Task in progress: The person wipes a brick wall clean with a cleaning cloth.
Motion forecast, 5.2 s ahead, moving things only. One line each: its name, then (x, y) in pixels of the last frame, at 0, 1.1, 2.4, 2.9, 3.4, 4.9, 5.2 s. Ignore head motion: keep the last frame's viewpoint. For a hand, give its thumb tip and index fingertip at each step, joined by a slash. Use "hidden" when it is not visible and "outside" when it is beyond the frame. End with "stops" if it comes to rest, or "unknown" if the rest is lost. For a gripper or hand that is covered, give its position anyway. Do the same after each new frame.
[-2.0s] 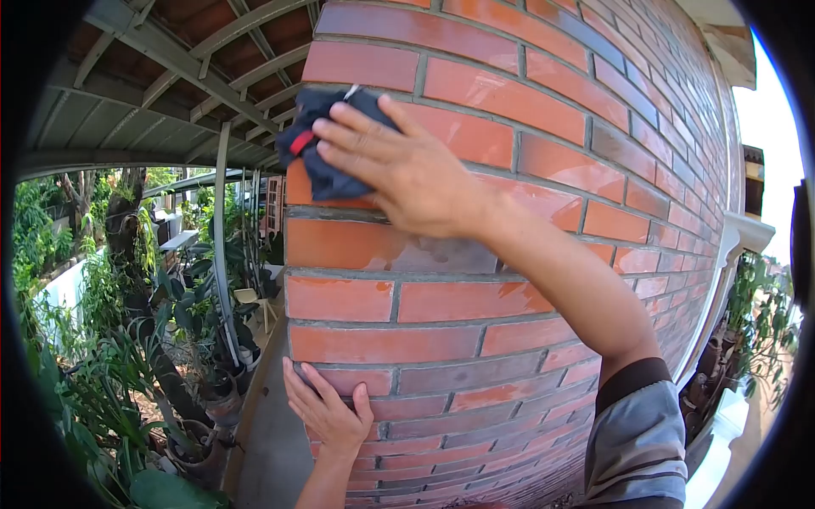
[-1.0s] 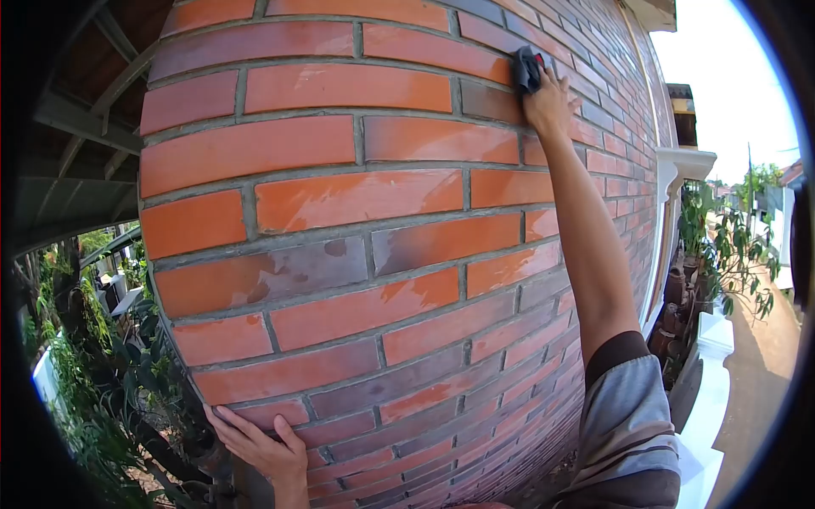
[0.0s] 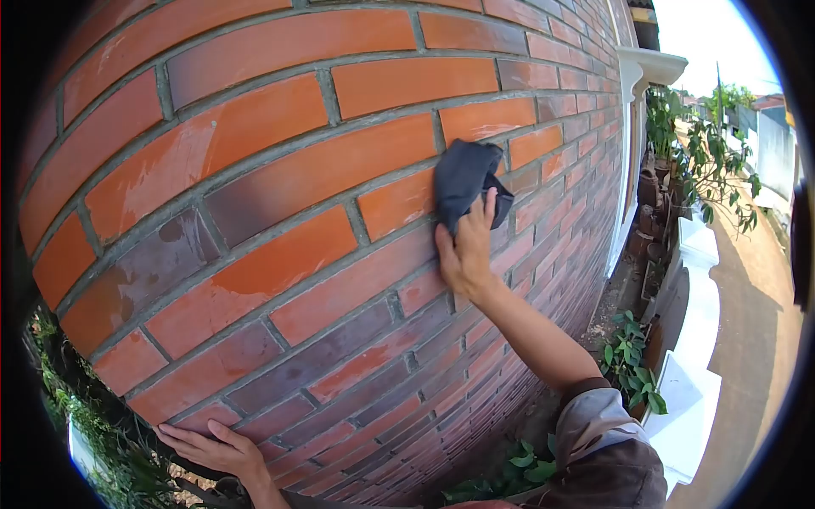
dark blue cleaning cloth with red stripe: (469, 183) (547, 94) (342, 141) (196, 440) (390, 275) (526, 41) (572, 65)
left hand: (205, 422)/(160, 424) (206, 423)/(159, 426) (198, 435)/(157, 424) (186, 506)/(146, 466) (204, 401)/(152, 382) (201, 400)/(155, 381) (203, 399)/(156, 375)
right hand: (437, 228)/(444, 196) (533, 89)/(534, 93) (366, 149)/(348, 108) (230, 471)/(197, 455) (388, 295)/(388, 264) (513, 50)/(520, 28) (565, 61)/(559, 70)

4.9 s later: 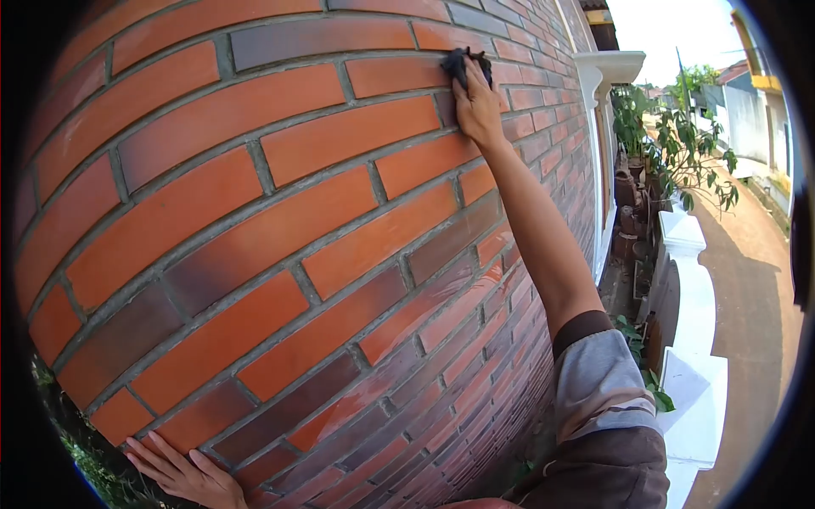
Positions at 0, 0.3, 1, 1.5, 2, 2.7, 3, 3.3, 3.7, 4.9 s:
dark blue cleaning cloth with red stripe: (466, 69) (523, 84) (490, 43) (504, 60) outside outside outside outside (111, 75) (421, 137)
left hand: (188, 450)/(146, 433) (189, 449)/(145, 427) (189, 452)/(145, 429) (169, 455)/(124, 457) (168, 448)/(122, 451) (165, 443)/(121, 447) (166, 447)/(123, 449) (169, 456)/(131, 456) stops
right hand: (454, 81)/(460, 57) (514, 81)/(511, 91) (480, 44)/(490, 45) (492, 59)/(503, 63) outside outside outside outside (119, 84)/(113, 48) (413, 175)/(421, 143)

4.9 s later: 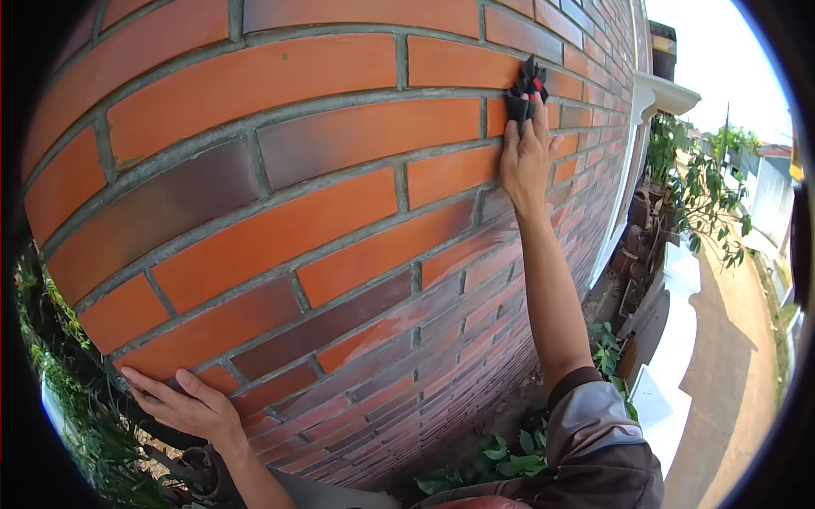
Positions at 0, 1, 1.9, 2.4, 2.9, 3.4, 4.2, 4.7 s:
dark blue cleaning cloth with red stripe: (526, 94) (455, 297) (567, 238) (575, 210) (551, 184) (538, 188) (385, 298) (544, 243)
left hand: (174, 372)/(125, 365) (168, 371)/(120, 367) (183, 364)/(138, 365) (194, 366)/(134, 369) (191, 364)/(134, 370) (195, 359)/(136, 372) (167, 369)/(121, 366) (172, 371)/(125, 367)
right hand: (510, 123)/(523, 99) (449, 322)/(447, 294) (563, 239)/(556, 241) (569, 213)/(568, 211) (548, 200)/(557, 181) (544, 203)/(549, 181) (392, 326)/(371, 309) (530, 249)/(528, 246)

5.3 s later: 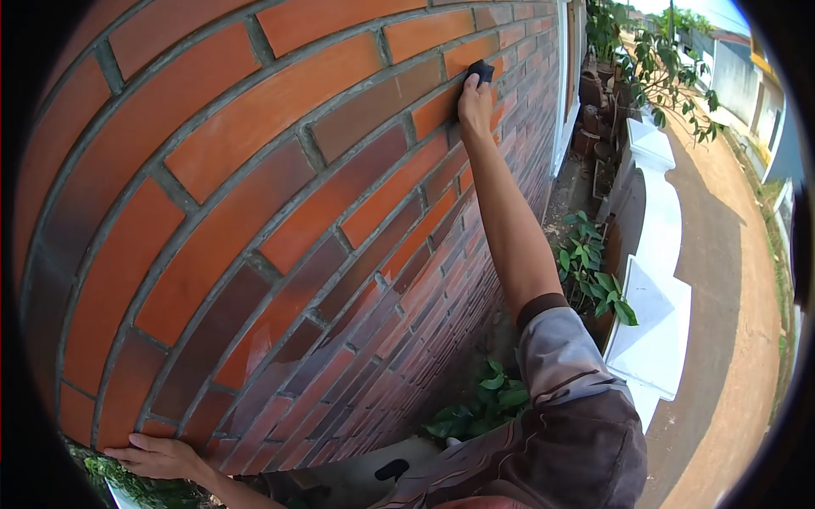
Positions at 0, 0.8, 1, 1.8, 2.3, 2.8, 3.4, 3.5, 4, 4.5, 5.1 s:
dark blue cleaning cloth with red stripe: (480, 74) (431, 125) (313, 267) (192, 337) (284, 279) (224, 459) (389, 263) (307, 314) (407, 264) (323, 374) (315, 383)
left hand: (130, 436)/(107, 449) (129, 432)/(106, 447) (131, 434)/(106, 447) (169, 443)/(132, 449) (230, 443)/(194, 453) (323, 460)/(310, 451) (283, 494)/(257, 487) (262, 485)/(231, 477) (259, 446)/(221, 456) (262, 434)/(225, 453) (263, 435)/(228, 451)
right hand: (475, 75)/(469, 78) (406, 152)/(420, 121) (306, 317)/(285, 281) (205, 385)/(172, 364) (273, 303)/(275, 257) (246, 471)/(218, 476) (375, 276)/(391, 251) (295, 337)/(301, 298) (395, 273)/(408, 254) (322, 390)/(299, 387) (317, 400)/(297, 389)

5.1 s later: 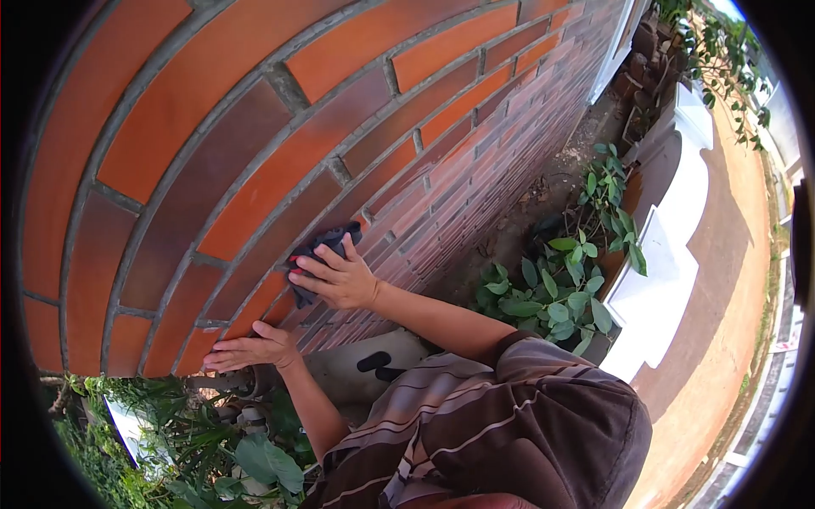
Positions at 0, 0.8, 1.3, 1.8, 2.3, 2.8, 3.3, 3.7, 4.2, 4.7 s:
dark blue cleaning cloth with red stripe: (321, 258) (377, 218) (424, 116) (500, 140) (380, 279) (508, 119) (436, 208) (442, 195) (360, 309) (379, 240)
right hand: (320, 279)/(299, 264) (363, 244)/(350, 222) (385, 141)/(408, 96) (508, 129)/(510, 132) (376, 308)/(366, 281) (495, 118)/(509, 109) (422, 212)/(438, 199) (420, 199)/(436, 189) (368, 299)/(360, 301) (368, 243)/(376, 232)

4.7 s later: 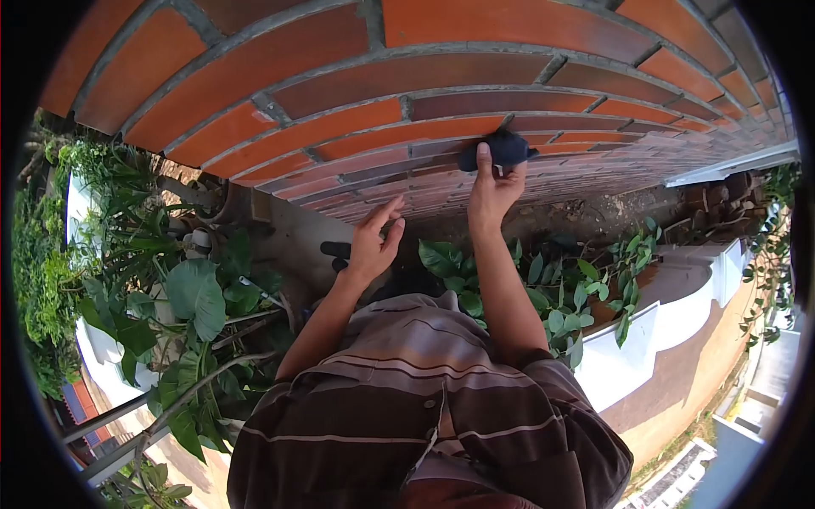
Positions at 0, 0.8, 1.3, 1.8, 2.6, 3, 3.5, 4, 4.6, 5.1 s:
dark blue cleaning cloth with red stripe: (498, 151) (391, 173) (357, 168) (288, 187) (284, 190) (215, 105) (102, 31) hidden hidden hidden
left hand: (398, 223)/(400, 196) (375, 184)/(365, 178) (360, 185)/(337, 168) (272, 207)/(250, 191) (287, 191)/(270, 184) (212, 113)/(178, 109) unknown
right hand: (486, 146)/(498, 142) (395, 213)/(402, 173) (380, 207)/(369, 168) (375, 225)/(355, 189) (476, 257)/(474, 248) (455, 248)/(453, 235) (479, 258)/(478, 246) (485, 257)/(484, 245) (475, 251)/(477, 239) (468, 248)/(469, 235)

